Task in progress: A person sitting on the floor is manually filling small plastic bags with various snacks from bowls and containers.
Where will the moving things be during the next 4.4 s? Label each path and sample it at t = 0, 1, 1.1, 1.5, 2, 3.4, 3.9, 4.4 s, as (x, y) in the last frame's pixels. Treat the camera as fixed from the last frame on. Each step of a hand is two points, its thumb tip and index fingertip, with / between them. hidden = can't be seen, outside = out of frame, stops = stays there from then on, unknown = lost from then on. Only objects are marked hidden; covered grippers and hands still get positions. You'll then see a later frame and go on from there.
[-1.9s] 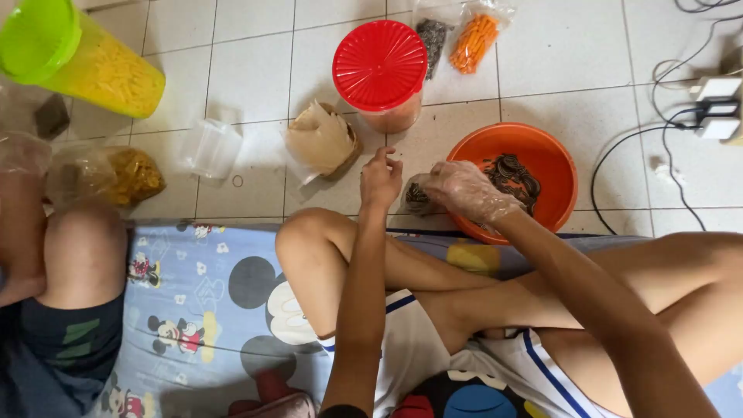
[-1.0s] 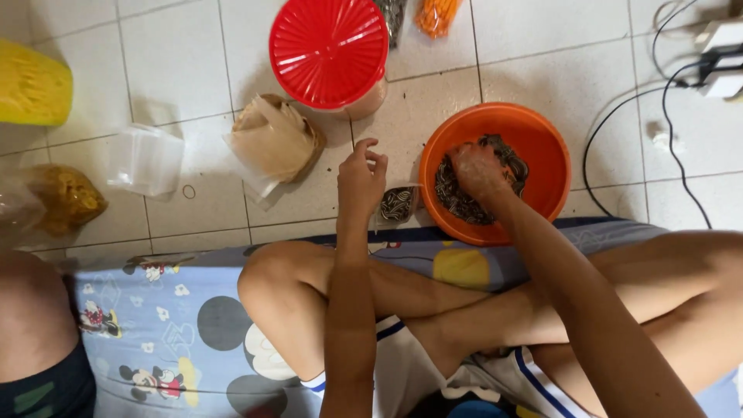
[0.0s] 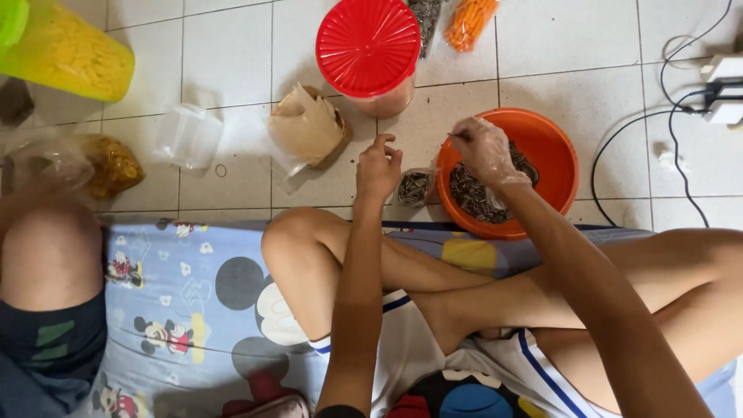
left hand: (397, 152)/(393, 140) (392, 157)/(388, 144) (394, 157)/(390, 145) (408, 142)/(405, 133) (415, 134)/(413, 127) (383, 162)/(382, 150) (398, 143)/(397, 132) (403, 139)/(402, 128)
right hand: (450, 145)/(453, 135) (484, 161)/(480, 161) (484, 173)/(486, 174) (472, 112)/(475, 106) (422, 105)/(426, 96) (479, 188)/(483, 180) (454, 173)/(478, 155) (459, 165)/(460, 161)

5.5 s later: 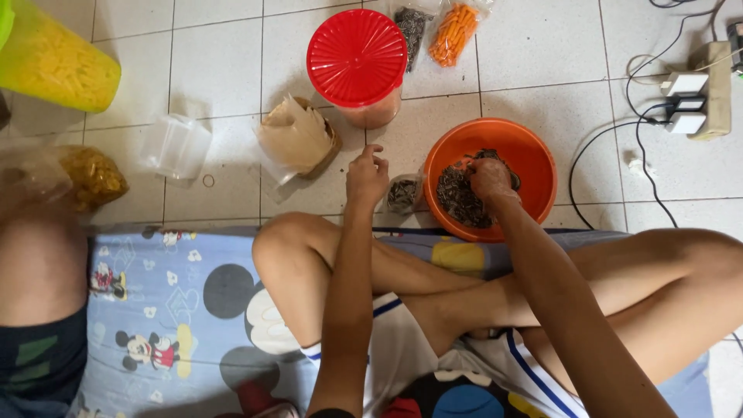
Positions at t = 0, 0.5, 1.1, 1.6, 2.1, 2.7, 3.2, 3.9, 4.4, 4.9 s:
pinch of sunflower seeds: hidden hidden hidden hidden hidden hidden hidden (456, 170) (407, 187) hidden
left hand: (382, 161)/(380, 151) (390, 140)/(390, 128) (389, 147)/(387, 135) (378, 166)/(376, 155) (372, 172)/(370, 160) (383, 161)/(382, 150) (391, 150)/(390, 138) (378, 168)/(376, 156) (370, 176)/(369, 164) (376, 172)/(374, 161)
right hand: (471, 175)/(470, 171) (446, 167)/(456, 164) (453, 175)/(453, 172) (431, 156)/(432, 145) (416, 162)/(415, 157) (455, 189)/(460, 184) (454, 180)/(453, 180) (453, 180)/(455, 181) (398, 195)/(394, 186) (401, 176)/(406, 161)

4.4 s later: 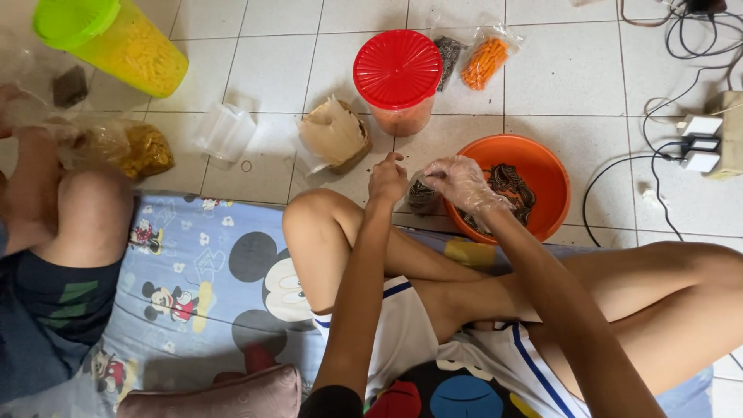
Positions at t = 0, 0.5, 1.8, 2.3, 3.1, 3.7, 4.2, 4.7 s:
pinch of sunflower seeds: hidden hidden (479, 179) (436, 177) hidden hidden hidden hidden
left hand: (399, 170)/(399, 160) (405, 166)/(405, 157) (413, 158)/(413, 148) (399, 168)/(399, 158) (404, 165)/(405, 156) (415, 157)/(415, 147) (401, 166)/(400, 155) (393, 174)/(392, 162)
right hand: (425, 181)/(422, 174) (430, 166)/(436, 154) (473, 184)/(474, 183) (422, 181)/(423, 178) (466, 204)/(472, 201) (469, 195)/(472, 185) (477, 193)/(476, 183) (486, 223)/(484, 214)

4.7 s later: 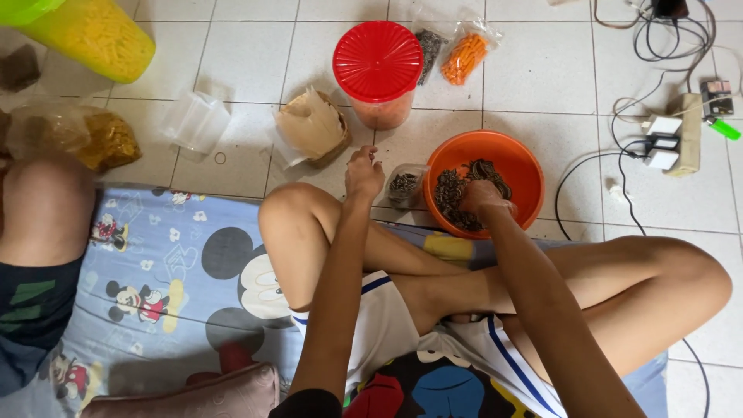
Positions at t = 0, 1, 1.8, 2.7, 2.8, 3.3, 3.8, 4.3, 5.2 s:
pinch of sunflower seeds: hidden hidden hidden hidden hidden hidden (456, 170) (420, 167) hidden
left hand: (376, 163)/(375, 151) (392, 145)/(391, 134) (380, 159)/(378, 148) (386, 156)/(386, 145) (388, 153)/(387, 142) (396, 143)/(395, 132) (387, 154)/(386, 142) (383, 160)/(381, 148) (389, 151)/(388, 140)
right hand: (467, 213)/(466, 205) (458, 187)/(460, 189) (448, 154)/(447, 147) (457, 182)/(463, 189) (452, 181)/(459, 182) (454, 183)/(455, 187) (450, 174)/(450, 169) (411, 174)/(406, 167) (448, 186)/(451, 180)

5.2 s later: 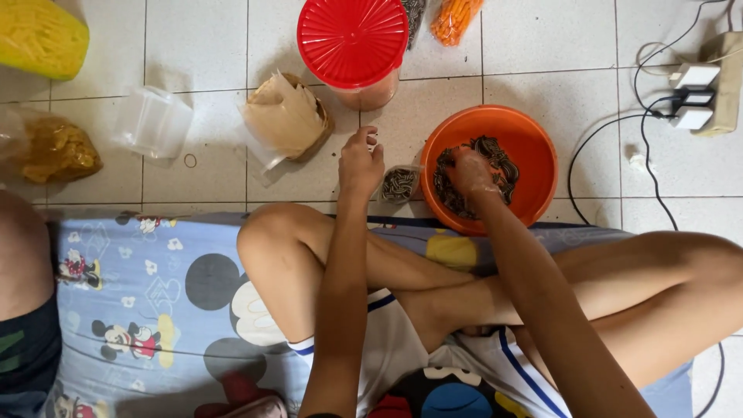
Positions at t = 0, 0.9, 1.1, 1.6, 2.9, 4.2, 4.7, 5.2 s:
pinch of sunflower seeds: hidden (454, 158) (456, 144) (409, 173) hidden hidden hidden hidden
left hand: (377, 146)/(374, 132) (379, 144)/(376, 130) (373, 150)/(371, 135) (368, 158)/(366, 143) (387, 134)/(384, 120) (367, 162)/(363, 147) (374, 155)/(371, 142) (382, 144)/(379, 131)
right hand: (447, 170)/(450, 161) (451, 160)/(448, 153) (442, 154)/(446, 142) (405, 179)/(400, 172) (437, 158)/(450, 153) (399, 183)/(394, 177) (456, 177)/(453, 170) (447, 174)/(447, 173)

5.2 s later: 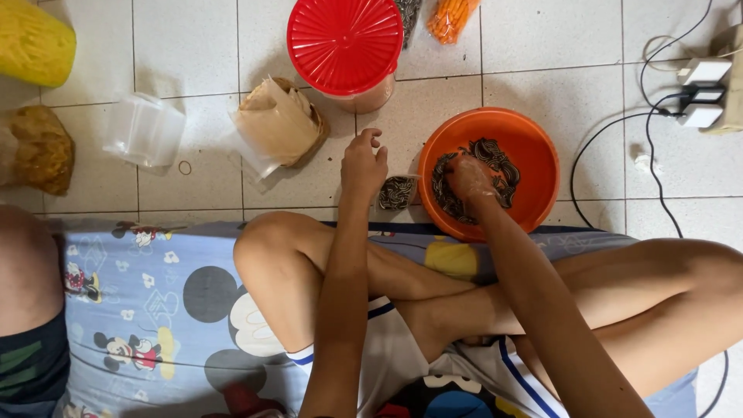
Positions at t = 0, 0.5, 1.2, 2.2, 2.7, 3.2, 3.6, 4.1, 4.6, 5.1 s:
pinch of sunflower seeds: hidden (454, 165) (412, 189) hidden hidden hidden hidden hidden hidden hidden
pinch of sunflower seeds: hidden hidden hidden hidden hidden (452, 146) (414, 179) hidden hidden hidden
left hand: (382, 149)/(378, 135) (378, 156)/(375, 143) (362, 168)/(366, 156) (377, 151)/(378, 139) (387, 143)/(386, 130) (382, 153)/(380, 140) (375, 162)/(372, 147) (380, 157)/(378, 144) (383, 148)/(382, 135) (378, 151)/(378, 139)
right hand: (449, 176)/(449, 174) (454, 176)/(457, 176) (403, 196)/(398, 190) (454, 138)/(451, 133) (439, 169)/(442, 161) (446, 153)/(447, 147) (405, 189)/(403, 181) (426, 148)/(428, 143) (445, 178)/(448, 174) (449, 181)/(449, 181)

